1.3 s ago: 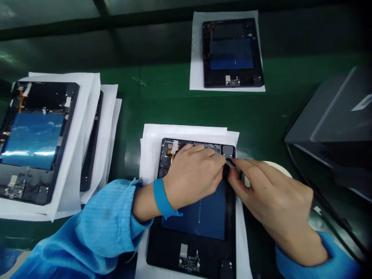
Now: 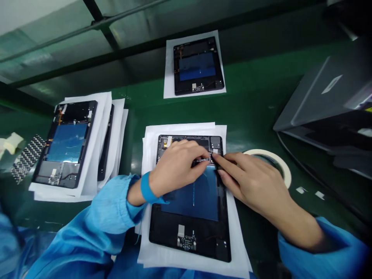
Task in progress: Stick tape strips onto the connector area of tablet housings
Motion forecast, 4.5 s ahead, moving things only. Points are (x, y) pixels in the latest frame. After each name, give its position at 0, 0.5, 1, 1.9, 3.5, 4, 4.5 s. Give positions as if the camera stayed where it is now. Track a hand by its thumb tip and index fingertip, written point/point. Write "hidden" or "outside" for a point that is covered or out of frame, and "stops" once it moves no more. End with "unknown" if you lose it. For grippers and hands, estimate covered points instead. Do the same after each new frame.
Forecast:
open black tablet housing with blue battery: (189, 195) (189, 195) (189, 195) (189, 195) (189, 189) (192, 194) (194, 207)
small white tape strip: hidden hidden hidden hidden hidden outside (260, 202)
left hand: (205, 161)/(205, 160) (206, 160)/(205, 159) (211, 152)/(211, 155) (211, 151)/(210, 154) outside (178, 262)/(184, 269) (170, 197)/(164, 186)
right hand: (221, 169)/(215, 156) (223, 177)/(222, 172) (223, 180)/(220, 177) (222, 181)/(219, 176) (227, 185)/(228, 192) outside (273, 214)/(267, 207)

